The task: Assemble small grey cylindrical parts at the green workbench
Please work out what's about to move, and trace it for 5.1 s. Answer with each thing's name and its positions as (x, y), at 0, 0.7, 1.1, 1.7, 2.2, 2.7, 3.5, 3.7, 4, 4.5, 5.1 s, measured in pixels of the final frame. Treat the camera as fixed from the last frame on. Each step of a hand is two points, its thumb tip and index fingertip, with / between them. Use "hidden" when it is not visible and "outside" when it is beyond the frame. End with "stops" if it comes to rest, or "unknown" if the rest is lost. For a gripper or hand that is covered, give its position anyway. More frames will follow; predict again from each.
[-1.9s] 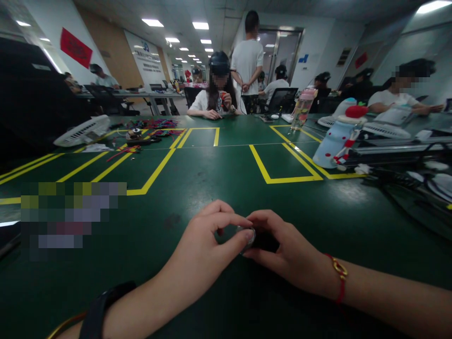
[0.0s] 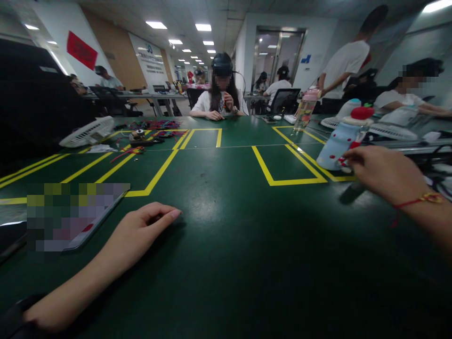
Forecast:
grey metal cylinder (small motor): (355, 186) (355, 186) (355, 186) (364, 181) (352, 179) (251, 239) (257, 236) (257, 236) (297, 191) (324, 186) (348, 180)
left hand: (182, 211)/(180, 217) (182, 212)/(180, 217) (181, 212)/(181, 218) (182, 214)/(180, 218) (183, 214)/(181, 218) (187, 213)/(186, 217) (241, 243)/(243, 242) (243, 244)/(245, 243) (230, 223)/(228, 217) (185, 210)/(185, 212) (188, 214)/(188, 216)
right hand: (348, 162)/(343, 160) (369, 168)/(372, 163) (376, 170)/(370, 163) (363, 172)/(373, 164) (350, 175)/(355, 169) (255, 253)/(243, 233) (258, 252)/(250, 226) (256, 255)/(249, 230) (288, 199)/(292, 185) (310, 180)/(320, 167) (345, 165)/(340, 162)

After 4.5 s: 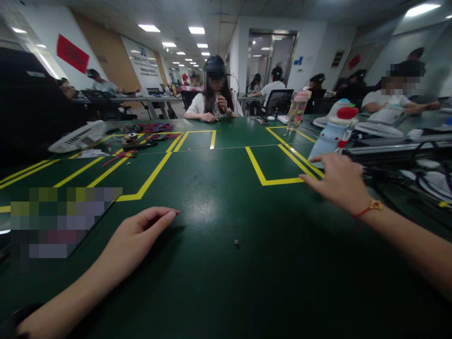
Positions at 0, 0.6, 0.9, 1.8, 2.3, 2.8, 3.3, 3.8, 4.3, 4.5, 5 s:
grey metal cylinder (small motor): (311, 184) (337, 177) (337, 177) (337, 177) (337, 177) (336, 177) (309, 174) (236, 238) (244, 235) (244, 235) (318, 173)
tiny dark metal gear: (237, 243) hidden hidden hidden hidden hidden hidden (236, 232) (230, 217) (233, 237) (233, 245)
left hand: (176, 213)/(177, 214) (179, 216)/(181, 219) (181, 217)/(182, 219) (180, 219)/(181, 221) (181, 219)/(181, 221) (180, 219)/(181, 221) (181, 220)/(182, 221) (201, 226)/(206, 222) (229, 218)/(232, 220) (231, 235)/(233, 240) (213, 224)/(216, 219)
right hand: (300, 179)/(310, 166) (332, 162)/(328, 160) (347, 162)/(345, 160) (343, 167)/(341, 162) (342, 164)/(338, 161) (338, 169)/(345, 162) (309, 176)/(316, 167) (245, 253)/(237, 234) (242, 253)/(238, 218) (245, 253)/(237, 225) (310, 178)/(320, 168)

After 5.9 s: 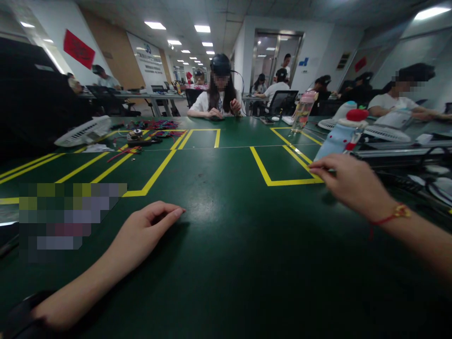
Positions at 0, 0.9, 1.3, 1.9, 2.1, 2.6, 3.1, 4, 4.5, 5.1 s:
grey metal cylinder (small motor): hidden (347, 182) (347, 182) (346, 182) (344, 183) (266, 217) (245, 234) (289, 194) (312, 191) (339, 186)
left hand: (183, 211)/(183, 214) (185, 214)/(184, 217) (186, 214)/(184, 217) (186, 215)/(185, 219) (185, 214)/(186, 218) (187, 214)/(186, 219) (232, 228)/(238, 220) (227, 233)/(227, 222) (180, 210)/(179, 215) (182, 212)/(180, 218)
right hand: (313, 171)/(309, 172) (349, 171)/(355, 172) (349, 171)/(357, 173) (349, 172)/(355, 174) (345, 181)/(356, 176) (273, 218)/(268, 204) (244, 257)/(243, 221) (284, 205)/(288, 190) unknown

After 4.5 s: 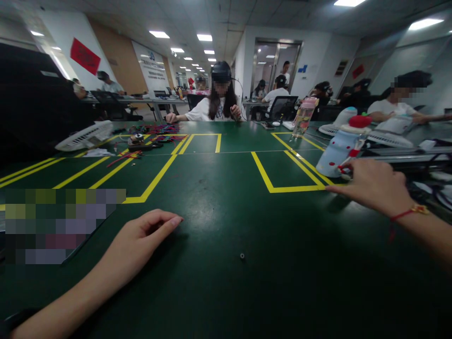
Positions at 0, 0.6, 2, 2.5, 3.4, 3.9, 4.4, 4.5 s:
grey metal cylinder (small motor): (317, 198) (345, 194) (351, 189) (336, 184) (251, 247) (274, 230) (349, 188) (351, 188)
tiny dark metal gear: (242, 256) hidden hidden hidden (252, 233) (244, 255) stops
left hand: (180, 218)/(179, 222) (182, 221)/(180, 226) (184, 223)/(182, 230) (184, 223)/(183, 229) (247, 233)/(252, 235) (245, 258)/(246, 251) (184, 224)/(181, 222) (183, 223)/(180, 223)

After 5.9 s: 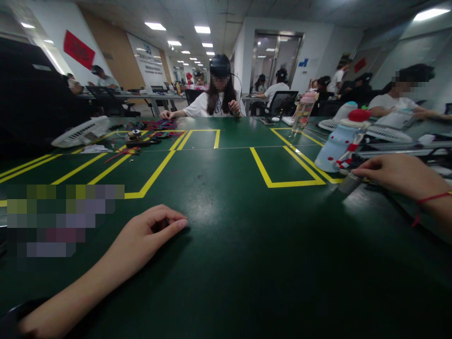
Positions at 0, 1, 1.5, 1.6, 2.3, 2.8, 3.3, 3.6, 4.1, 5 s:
grey metal cylinder (small motor): (350, 183) (348, 183) (248, 241) (250, 240) (255, 240) (325, 176) (352, 182) stops
tiny dark metal gear: hidden hidden hidden (251, 234) (242, 243) (244, 247) (244, 247) hidden hidden hidden
left hand: (187, 222)/(185, 223) (187, 223)/(186, 224) (189, 223)/(187, 223) (194, 224)/(194, 220) (240, 240)/(242, 239) (217, 222)/(216, 216) (184, 211)/(182, 218) (185, 212)/(182, 221) stops
right hand: (352, 171)/(361, 173) (345, 178)/(356, 175) (256, 258)/(250, 241) (255, 261)/(249, 231) (257, 259)/(247, 230) (315, 182)/(325, 173) (287, 205)/(284, 190) (269, 226)/(262, 228) (354, 169)/(357, 172) (357, 171)/(362, 172)

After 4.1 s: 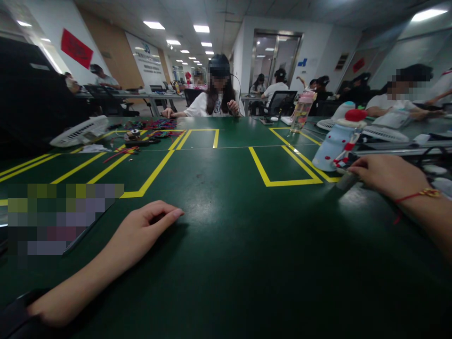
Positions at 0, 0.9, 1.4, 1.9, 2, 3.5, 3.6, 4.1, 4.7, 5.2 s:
grey metal cylinder (small motor): (347, 181) (347, 181) (346, 181) (245, 239) (246, 238) hidden hidden hidden (346, 182) (346, 182)
tiny dark metal gear: hidden hidden hidden hidden (247, 231) (243, 246) (243, 246) hidden hidden hidden
left hand: (184, 211)/(182, 219) (184, 211)/(182, 220) (183, 213)/(181, 219) (185, 213)/(182, 218) (192, 216)/(192, 215) (182, 213)/(182, 217) (184, 213)/(184, 218) (185, 217)/(184, 221) stops
right hand: (350, 168)/(353, 171) (353, 170)/(358, 171) (341, 180)/(355, 174) (254, 251)/(244, 233) (250, 257)/(244, 224) unknown

